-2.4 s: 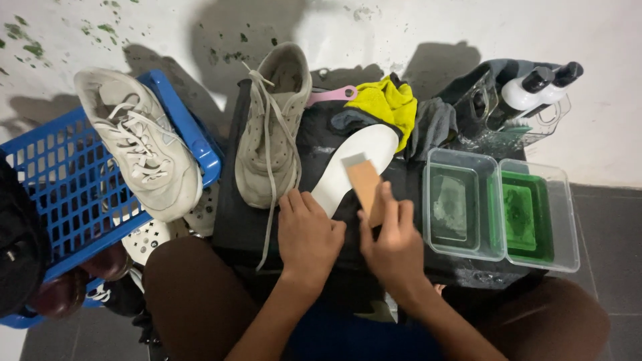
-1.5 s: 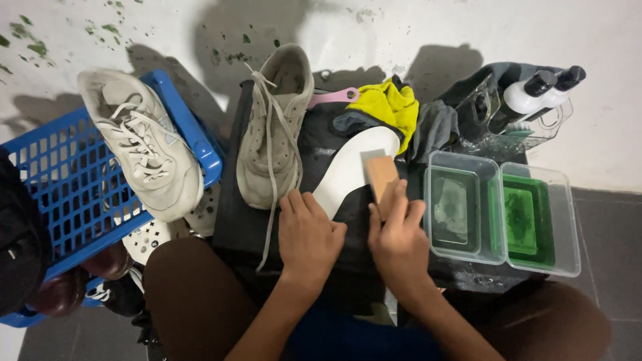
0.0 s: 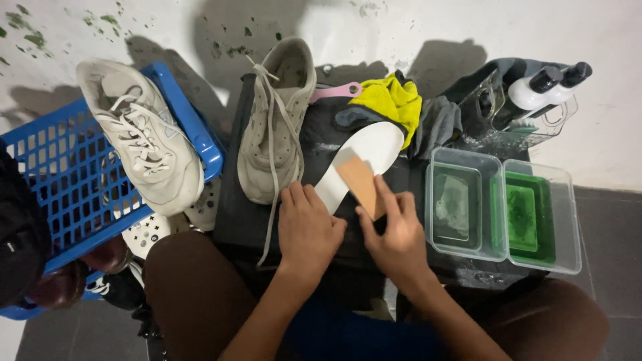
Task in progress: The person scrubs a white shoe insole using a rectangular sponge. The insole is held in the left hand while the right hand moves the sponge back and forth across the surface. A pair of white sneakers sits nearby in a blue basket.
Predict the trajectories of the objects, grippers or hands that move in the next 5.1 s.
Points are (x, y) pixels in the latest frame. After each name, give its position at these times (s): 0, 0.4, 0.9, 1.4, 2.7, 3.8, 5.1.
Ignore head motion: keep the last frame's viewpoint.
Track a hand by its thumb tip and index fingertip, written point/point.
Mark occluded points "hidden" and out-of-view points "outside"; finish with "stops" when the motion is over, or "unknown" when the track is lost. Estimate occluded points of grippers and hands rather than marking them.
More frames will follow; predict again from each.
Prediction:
rectangular wooden scrub brush: (362, 187) (359, 179) (354, 178) (351, 178) (362, 173) (373, 168) (372, 169)
white shoe insole: (348, 168) (349, 172) (351, 174) (352, 174) (351, 176) (347, 184) (345, 184)
right hand: (358, 209)/(376, 176) (360, 200)/(374, 168) (356, 202)/(370, 168) (353, 206)/(365, 169) (360, 197)/(378, 166) (370, 193)/(392, 163) (369, 193)/(391, 166)

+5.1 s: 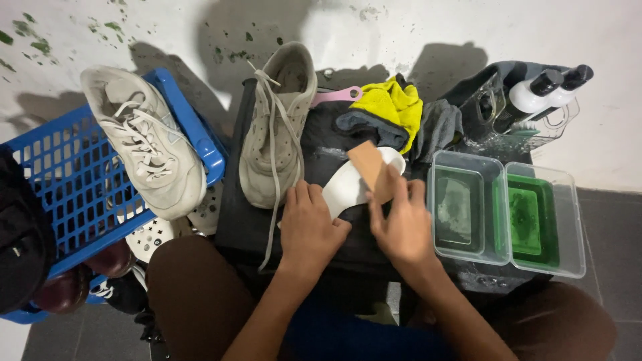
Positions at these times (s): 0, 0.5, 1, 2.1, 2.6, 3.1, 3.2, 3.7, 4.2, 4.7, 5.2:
rectangular wooden scrub brush: (372, 171) (358, 181) (363, 177) (366, 173) (355, 181) (361, 180) (362, 178) (371, 174) (369, 178) (387, 171) (375, 179)
right hand: (369, 195)/(391, 169) (357, 203)/(376, 175) (362, 201)/(381, 172) (365, 198)/(383, 169) (362, 200)/(383, 172) (361, 202)/(381, 173) (363, 201)/(382, 171) (367, 199)/(390, 173) (366, 202)/(379, 171) (375, 195)/(390, 165) (361, 202)/(381, 177)

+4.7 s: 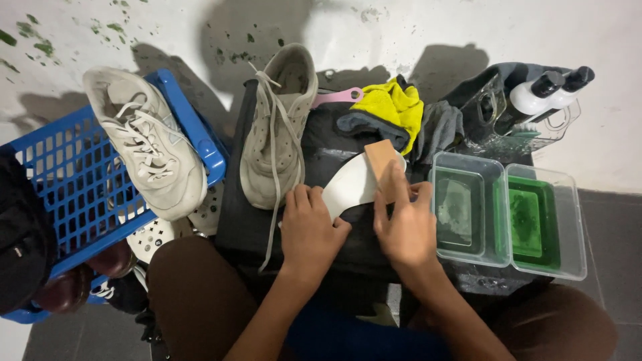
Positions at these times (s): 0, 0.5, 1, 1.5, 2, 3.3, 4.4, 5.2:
rectangular wooden scrub brush: (387, 171) (375, 180) (367, 176) (360, 181) (369, 177) (359, 194) (362, 194) (393, 172)
right hand: (376, 196)/(390, 166) (361, 203)/(381, 178) (365, 197)/(376, 167) (357, 205)/(365, 173) (365, 210)/(378, 172) (364, 222)/(370, 177) (362, 222)/(376, 181) (378, 197)/(404, 164)

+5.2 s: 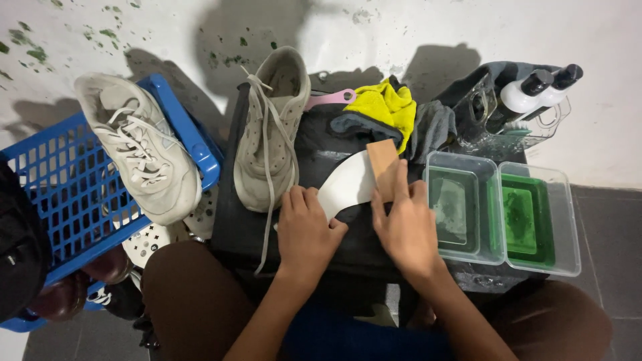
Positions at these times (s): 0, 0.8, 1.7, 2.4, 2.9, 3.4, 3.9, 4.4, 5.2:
rectangular wooden scrub brush: (387, 171) (353, 184) (359, 180) (373, 174) (386, 173) (365, 184) (375, 180) (369, 184) (382, 182)
right hand: (372, 197)/(398, 163) (356, 212)/(366, 174) (361, 206)/(379, 173) (370, 200)/(391, 166) (376, 200)/(397, 168) (361, 209)/(382, 174) (362, 209)/(388, 174) (361, 210)/(389, 175) (367, 208)/(397, 175)

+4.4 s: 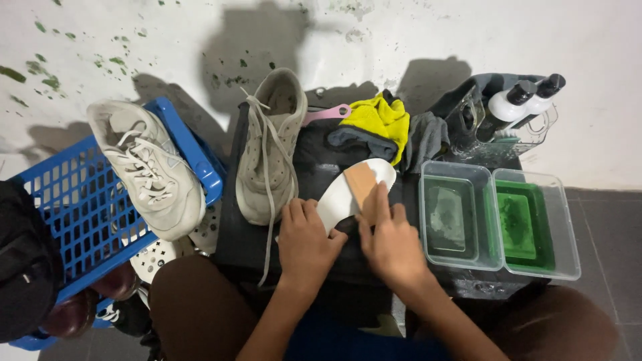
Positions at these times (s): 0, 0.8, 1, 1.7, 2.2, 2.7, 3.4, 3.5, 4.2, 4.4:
rectangular wooden scrub brush: (366, 194) (379, 191) (366, 194) (366, 195) (388, 194) (385, 198) (391, 192) (383, 199) (383, 201) (391, 193)
right hand: (360, 220)/(385, 185) (365, 217)/(393, 184) (362, 220)/(386, 187) (362, 220)/(385, 186) (362, 217)/(389, 183) (360, 215)/(396, 185) (366, 212)/(399, 181) (359, 218)/(395, 185) (358, 219)/(395, 186) (364, 214)/(400, 180)

